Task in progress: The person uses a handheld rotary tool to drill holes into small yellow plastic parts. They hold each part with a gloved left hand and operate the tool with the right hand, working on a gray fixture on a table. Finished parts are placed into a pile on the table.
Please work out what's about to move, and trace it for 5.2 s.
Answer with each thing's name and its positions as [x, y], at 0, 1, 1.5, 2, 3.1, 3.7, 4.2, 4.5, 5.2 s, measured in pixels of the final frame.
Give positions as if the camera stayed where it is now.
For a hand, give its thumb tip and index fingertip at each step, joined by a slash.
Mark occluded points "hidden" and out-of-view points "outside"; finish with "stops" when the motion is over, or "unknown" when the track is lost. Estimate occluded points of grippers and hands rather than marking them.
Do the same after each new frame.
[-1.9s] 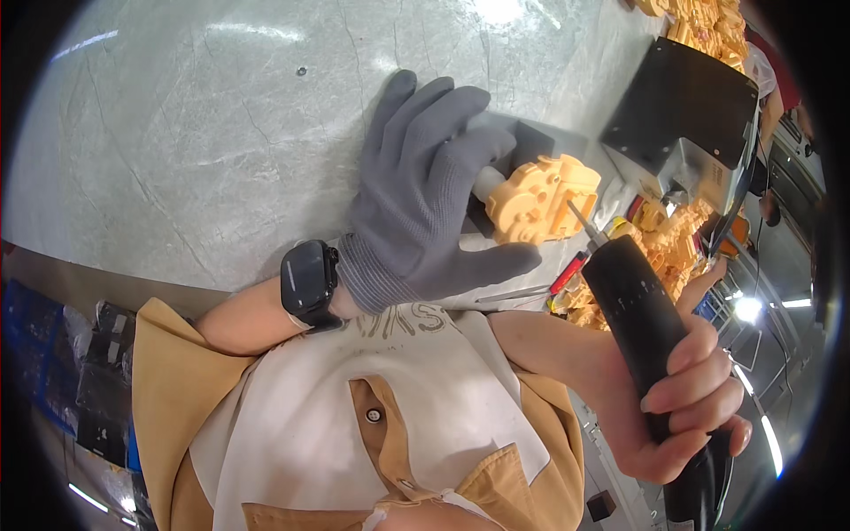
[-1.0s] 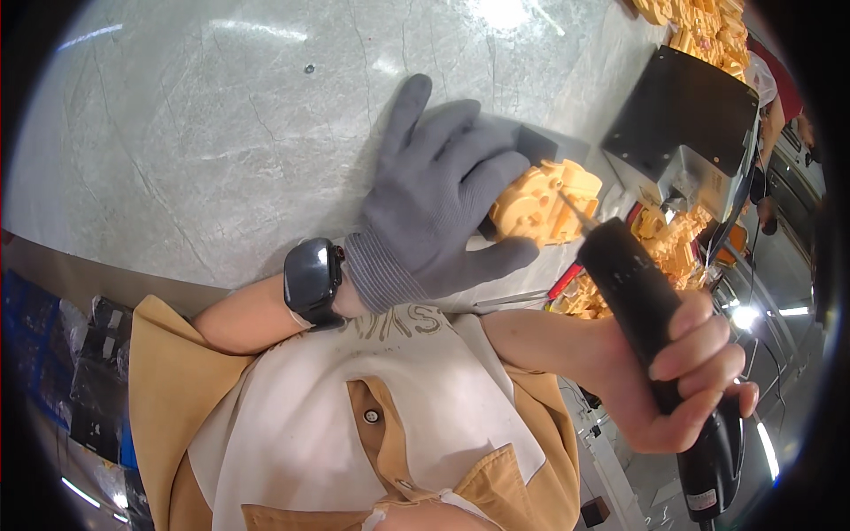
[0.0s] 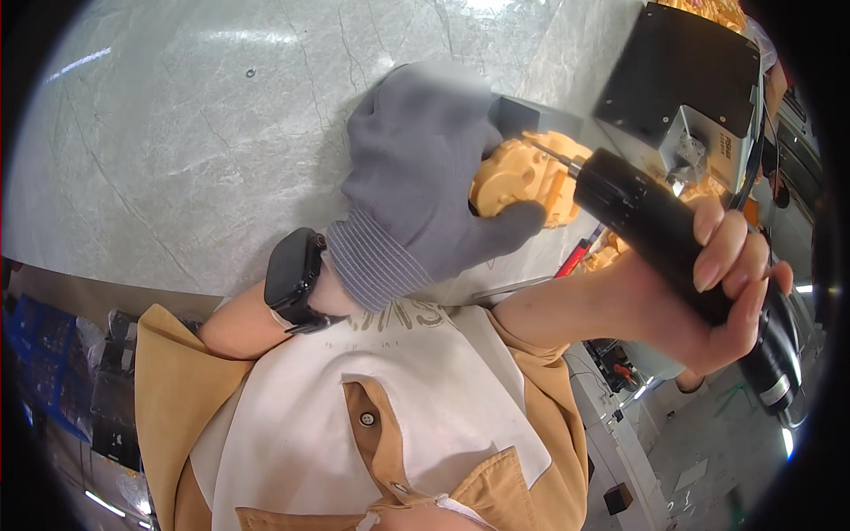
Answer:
black electric rotary tool: [677, 252] [651, 202] [659, 329] [635, 309] [678, 279] hidden hidden hidden [654, 340]
yellow plastic housing: [531, 179] [445, 169] [458, 154] [458, 156] [452, 133] hidden hidden hidden hidden
gray fixture: [525, 133] [525, 133] [525, 133] [525, 133] [525, 133] hidden hidden hidden [480, 179]
left hand: [505, 199]/[490, 147] [459, 192]/[426, 132] [478, 177]/[438, 122] [466, 183]/[434, 124] [463, 179]/[456, 77] [535, 161]/[575, 61] [500, 179]/[534, 48] [503, 188]/[530, 48] [461, 195]/[484, 97]
right hand: [753, 308]/[780, 281] [766, 210]/[764, 164] unknown

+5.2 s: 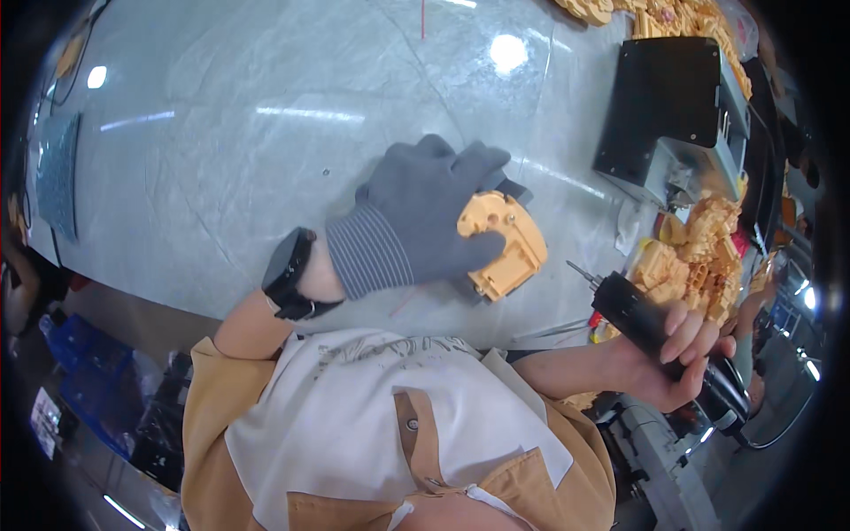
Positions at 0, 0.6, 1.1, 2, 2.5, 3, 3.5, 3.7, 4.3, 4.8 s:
black electric rotary tool: [668, 348] [643, 306] [646, 301] [643, 302] [649, 296] [663, 353] [636, 344] [636, 340] [637, 338] [641, 327]
yellow plastic housing: [503, 244] [520, 252] [513, 260] [500, 270] [507, 218] [503, 240] stops
gray fixture: [491, 226] [499, 208] [500, 222] [485, 232] [479, 200] [492, 214] [493, 207] stops
left hand: [477, 239]/[486, 159] [486, 268]/[480, 245] [482, 280]/[467, 266] [469, 295]/[441, 286] [493, 266]/[515, 179] [482, 275]/[475, 190] stops
right hand: [700, 373]/[734, 346] [690, 325]/[706, 298] [691, 316]/[705, 294] [693, 315]/[707, 290] [676, 310]/[704, 279] [692, 410]/[736, 355] [654, 486]/[750, 313] [664, 478]/[755, 307] [671, 473]/[749, 307] [691, 460]/[751, 291]

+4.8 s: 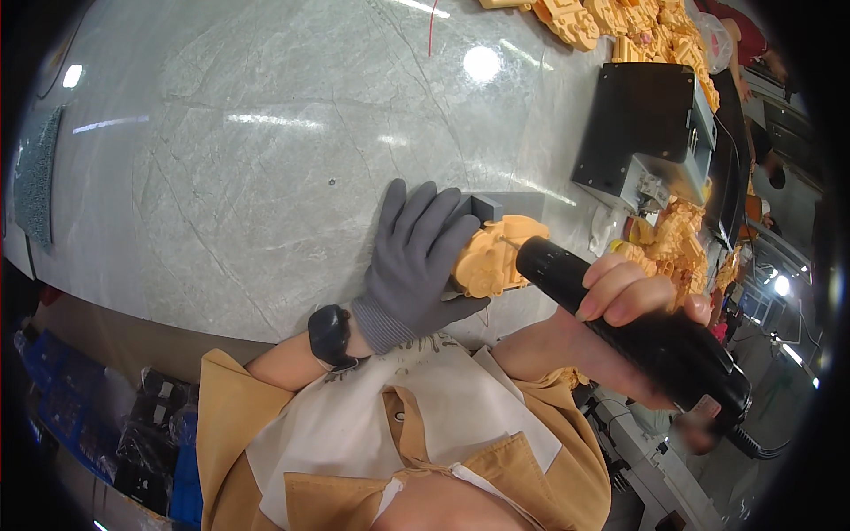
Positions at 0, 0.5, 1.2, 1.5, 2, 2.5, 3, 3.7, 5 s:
black electric rotary tool: [630, 327] [630, 326] [620, 309] [605, 324] [613, 307] [618, 314] [621, 348] [622, 358] [616, 365]
left hand: [479, 289]/[475, 216] [478, 290]/[472, 218] [484, 290]/[475, 219] [475, 292]/[475, 223] [477, 290]/[473, 222] [489, 308]/[477, 217] [482, 291]/[492, 270] [476, 253]/[488, 228] [497, 302]/[534, 255]
right hand: [679, 421]/[712, 296] [665, 436]/[686, 294] [689, 364]/[693, 316] [638, 444]/[685, 324] [652, 383]/[709, 304] [662, 394]/[716, 320] [679, 421]/[715, 365] [634, 409]/[673, 358] [611, 391]/[654, 368]

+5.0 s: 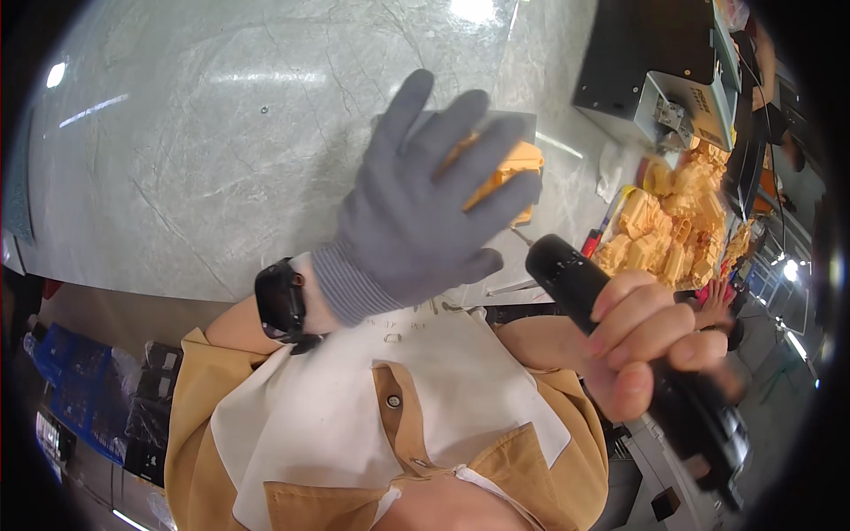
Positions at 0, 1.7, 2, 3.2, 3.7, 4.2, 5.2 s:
black electric rotary tool: [634, 345] [728, 357] [792, 265] hidden hidden [795, 247] [594, 503]
left hand: [479, 249]/[522, 187] [480, 242]/[499, 161] [465, 237]/[454, 137] [593, 521]/[618, 492] [571, 517]/[588, 489] [674, 129]/[674, 101] [456, 149]/[516, 88]
right hand: [623, 383]/[686, 356] [755, 414]/[775, 394] [814, 259]/[816, 253] unknown

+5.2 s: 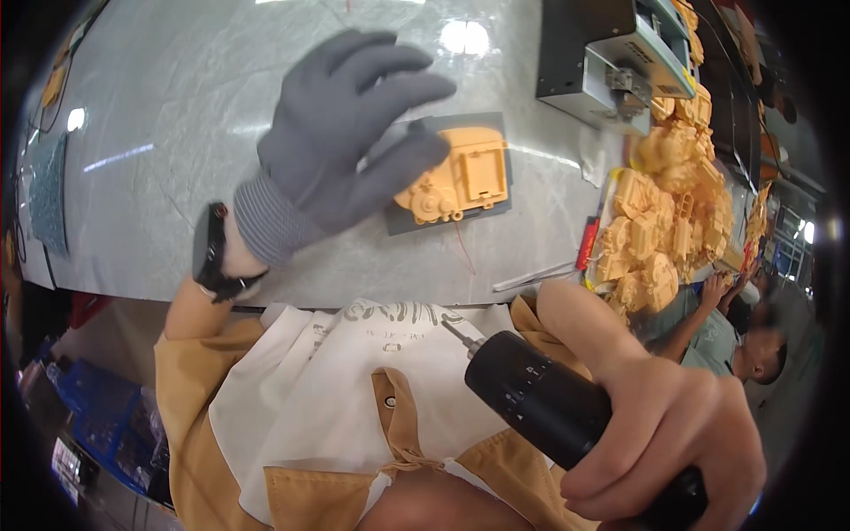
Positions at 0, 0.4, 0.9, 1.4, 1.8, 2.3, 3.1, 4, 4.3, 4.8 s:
black electric rotary tool: [591, 431] [535, 340] [520, 304] [521, 293] [512, 287] [526, 290] [573, 309] [553, 299] [577, 315] [770, 95]
left hand: [417, 135]/[447, 77] [414, 187]/[424, 140] [421, 186]/[434, 148] [428, 188]/[442, 144] [431, 183]/[442, 141] [424, 187]/[439, 145] [440, 222]/[445, 200] [448, 224]/[446, 196] [451, 234]/[454, 193] [619, 75]/outside

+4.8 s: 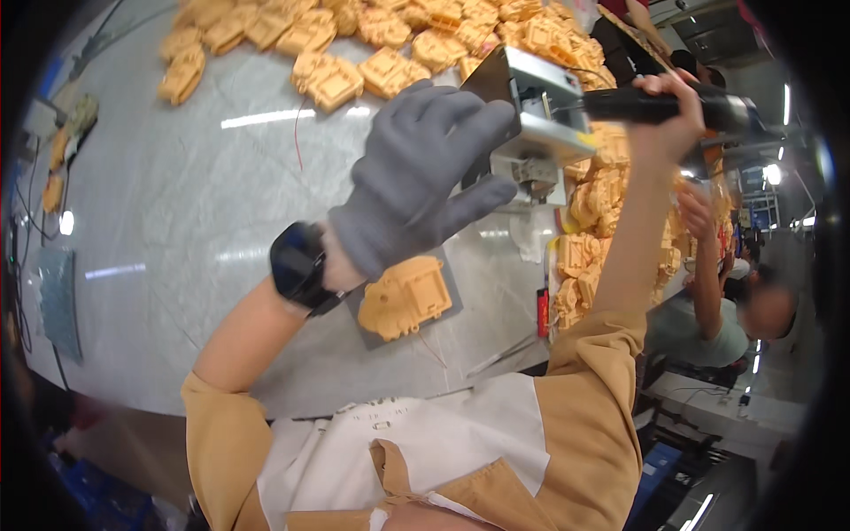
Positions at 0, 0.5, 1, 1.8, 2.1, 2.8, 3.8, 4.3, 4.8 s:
black electric rotary tool: [664, 106] [674, 99] [626, 325] [600, 338] [549, 345] [494, 277] [571, 340] [552, 326] [583, 367]
yellow plastic housing: [404, 297] [404, 297] [416, 295] [425, 333] [431, 345] [396, 381] [371, 402] [379, 404] [364, 414]
left hand: [505, 188]/[505, 109] [397, 248]/[390, 174] [414, 328]/[385, 257] [389, 352]/[384, 339] [396, 358]/[396, 344] [381, 408]/[373, 331] [385, 416]/[360, 368] [394, 418]/[367, 372] [376, 421]/[354, 391]
right hand: [672, 76]/[678, 70] [660, 69]/[676, 65] [646, 350]/[685, 307] [665, 349]/[677, 309] [631, 365]/[650, 297] [546, 224]/[518, 194] [637, 320]/[635, 280] [614, 339]/[623, 296] [659, 387]/[674, 351]

